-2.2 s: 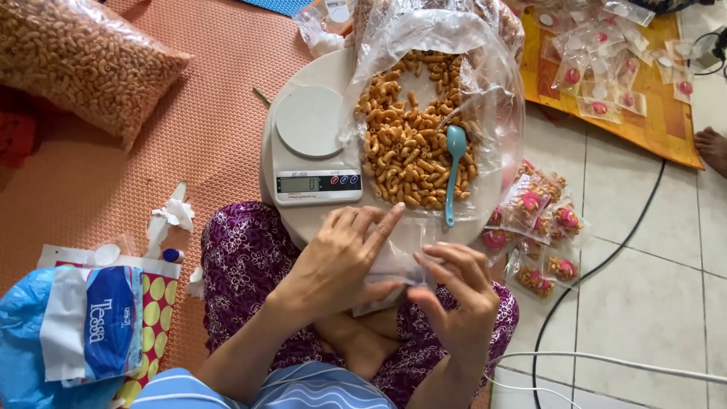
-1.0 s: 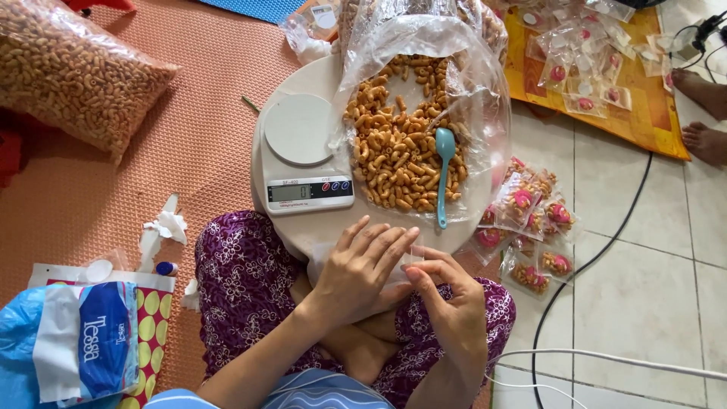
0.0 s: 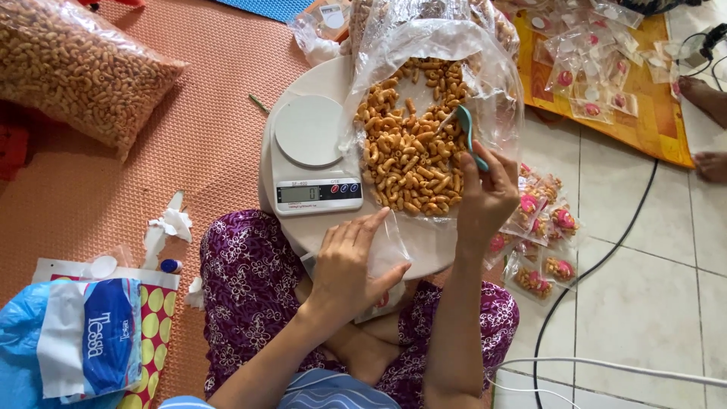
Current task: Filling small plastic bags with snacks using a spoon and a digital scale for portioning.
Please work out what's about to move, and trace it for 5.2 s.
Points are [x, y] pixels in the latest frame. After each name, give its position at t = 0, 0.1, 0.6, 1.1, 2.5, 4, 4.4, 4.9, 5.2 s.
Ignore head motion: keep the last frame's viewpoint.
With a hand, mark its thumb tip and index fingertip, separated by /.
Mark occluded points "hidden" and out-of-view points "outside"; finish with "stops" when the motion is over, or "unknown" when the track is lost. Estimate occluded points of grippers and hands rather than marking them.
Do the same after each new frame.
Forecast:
teal plastic spoon: [470, 139] [468, 137] [496, 196] [471, 172] [468, 159] [490, 192] [490, 165] [473, 163] [483, 163]
small clear bag with pink sticker: [378, 248] [376, 246] [371, 240] [378, 230] [392, 194] [384, 204] [388, 204] [395, 202] [393, 200]
left hand: [404, 267]/[387, 207] [399, 262]/[379, 206] [396, 257]/[369, 202] [406, 238]/[375, 183] [422, 204]/[386, 154] [412, 219]/[377, 167] [413, 217]/[380, 167] [417, 215]/[389, 165] [416, 214]/[389, 164]
right hand: [463, 155]/[478, 144] [466, 152]/[476, 141] [515, 210]/[525, 193] [496, 172]/[496, 160] [504, 153]/[517, 127] [519, 191]/[522, 179] [502, 173]/[503, 163] [501, 160]/[501, 152] [522, 162]/[527, 153]

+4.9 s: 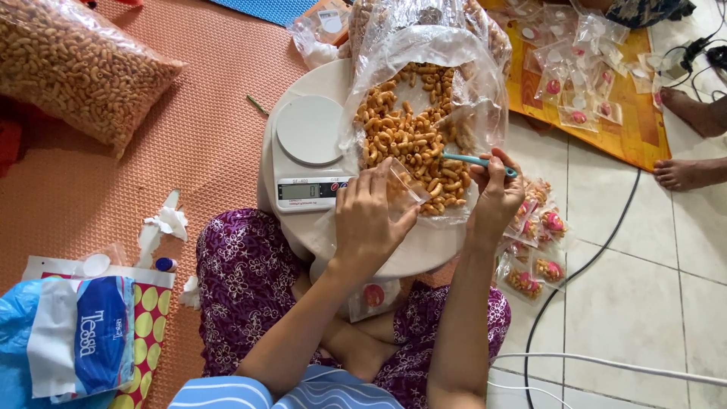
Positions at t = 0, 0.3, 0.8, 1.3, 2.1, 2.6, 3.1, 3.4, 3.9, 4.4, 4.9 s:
teal plastic spoon: [470, 160] [480, 162] [480, 164] [467, 172] [514, 168] [490, 169] [487, 165] [469, 167] [476, 160] [479, 165] [462, 180]
small clear bag with pink sticker: [393, 197] [392, 195] [395, 192] [399, 192] [392, 191] [381, 196] [384, 198] [387, 195] [396, 187] [408, 189] [410, 194]
left hand: [414, 211]/[388, 160] [413, 210]/[388, 159] [418, 206]/[392, 154] [431, 205]/[397, 153] [417, 202]/[390, 152] [401, 209]/[374, 161] [405, 210]/[378, 162] [407, 208]/[381, 159] [414, 199]/[389, 152] [432, 200]/[405, 154] [434, 203]/[413, 159]
right hand: [497, 158]/[497, 151] [517, 161]/[522, 153] [531, 148]/[542, 127] [504, 162]/[518, 127] [554, 166]/[575, 150] [511, 178]/[519, 170] [503, 172]/[505, 165] [493, 169]/[496, 161] [525, 165]/[529, 156] [519, 146]/[529, 121] [473, 170]/[483, 130]

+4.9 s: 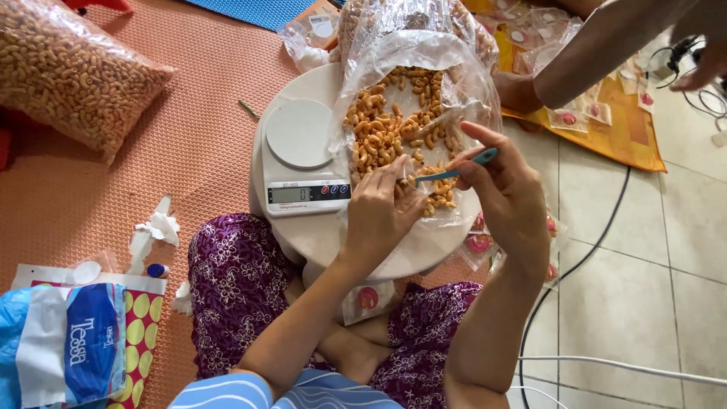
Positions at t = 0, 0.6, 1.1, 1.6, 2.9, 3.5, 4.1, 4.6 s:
teal plastic spoon: [448, 174] [461, 168] [433, 167] stops
small clear bag with pink sticker: [401, 191] [397, 185] [415, 191] [414, 205] [403, 227] [406, 216] [402, 215] [406, 221]
left hand: [425, 199]/[403, 156] [436, 197]/[399, 149] [434, 204]/[416, 152] [412, 183]/[412, 165] [414, 185]/[409, 192] [417, 179]/[415, 182] [417, 175]/[412, 177] [415, 195]/[415, 188]
right hand: [459, 164]/[467, 125] [483, 190]/[473, 185] [442, 192]/[438, 193] [449, 196]/[455, 191] [430, 208]/[436, 208] [425, 207]/[442, 182] [423, 216]/[420, 195] [435, 208]/[429, 201]

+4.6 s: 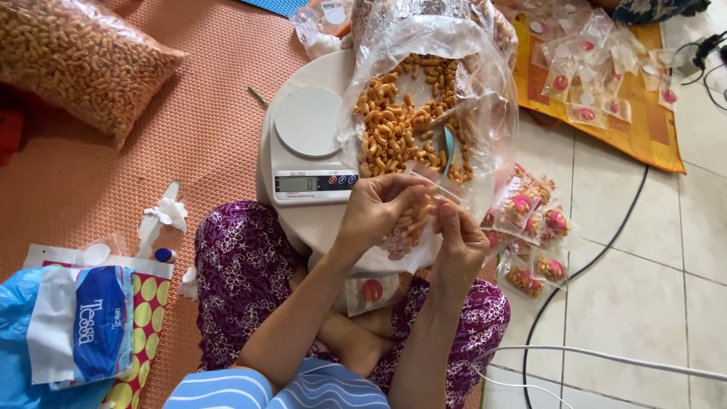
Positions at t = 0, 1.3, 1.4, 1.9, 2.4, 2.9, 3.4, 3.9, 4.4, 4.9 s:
small clear bag with pink sticker: [417, 218] [411, 229] [412, 229] [417, 233] [420, 238] [420, 243] [417, 238] [434, 223] [321, 127] [315, 119]
left hand: [428, 191]/[428, 185] [428, 201]/[424, 202] [432, 209]/[425, 206] [439, 212]/[431, 213] [431, 212]/[430, 218] [439, 215]/[430, 220] [415, 198]/[418, 212] [402, 222]/[417, 210] [297, 177]/[278, 130] [300, 146]/[279, 122]
right hand: [447, 206]/[441, 199] [444, 202]/[438, 201] [442, 203]/[437, 203] [446, 210]/[444, 212] [436, 216]/[433, 221] [434, 220]/[435, 225] [449, 225]/[446, 229] [473, 251]/[470, 254] [461, 245]/[466, 234] [471, 245]/[483, 226]

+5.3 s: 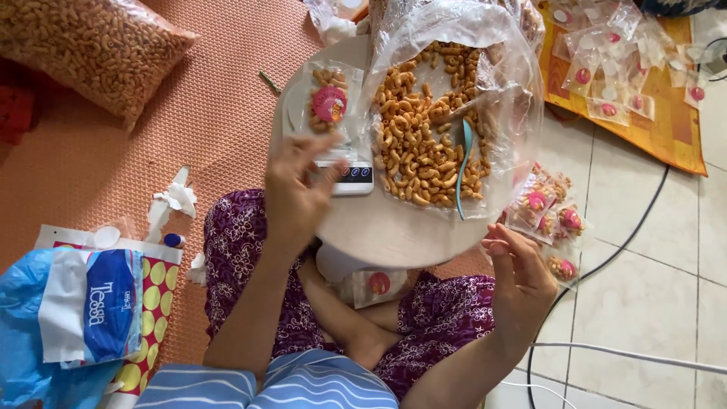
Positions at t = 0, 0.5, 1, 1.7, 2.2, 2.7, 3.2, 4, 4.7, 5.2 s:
small clear bag with pink sticker: [328, 109] [328, 109] [328, 109] [328, 109] [330, 114] [508, 221] [557, 258] [551, 267] stops
small clear bag with pink sticker: [378, 284] [378, 284] [378, 284] [378, 284] [378, 284] [378, 284] [378, 284] [402, 290] hidden [531, 204]
left hand: [343, 164]/[340, 140] [435, 327]/[452, 315] [427, 333]/[443, 324] [295, 139]/[273, 115] [292, 134]/[285, 105] [434, 272]/[415, 223] [384, 292]/[386, 277] [380, 286]/[380, 280] [414, 247]/[407, 256] [417, 191]/[426, 169]
right hand: [491, 246]/[503, 227] [483, 246]/[494, 226] [469, 242]/[475, 222] [476, 250]/[483, 229] [438, 240]/[436, 228] [487, 252]/[487, 243] [535, 266]/[538, 263] [520, 260]/[551, 266] [564, 254]/[568, 244] [475, 238]/[493, 211]

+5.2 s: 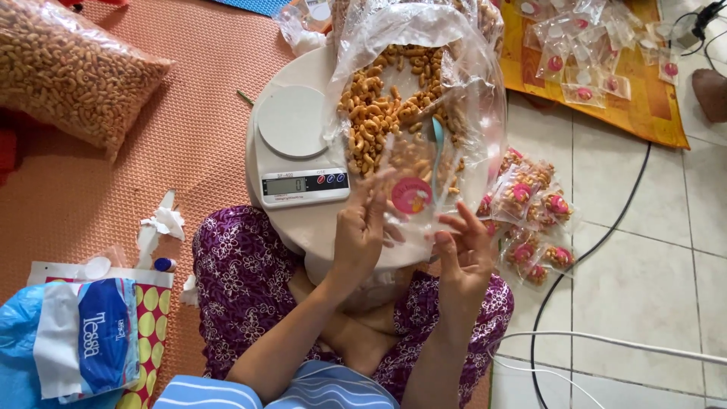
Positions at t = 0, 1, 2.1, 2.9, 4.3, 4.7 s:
small clear bag with pink sticker: [412, 193] [425, 288] [361, 193] [354, 193] [381, 204] [379, 210]
left hand: [381, 193]/[391, 171] [401, 310]/[445, 269] [380, 221]/[373, 170] [403, 232]/[358, 166] [358, 216]/[374, 211] [396, 208]/[409, 193]
right hand: [443, 233]/[461, 205] [473, 252]/[483, 237] [417, 248]/[419, 259] [401, 231]/[411, 234] [430, 231]/[435, 215] [407, 257]/[416, 236]

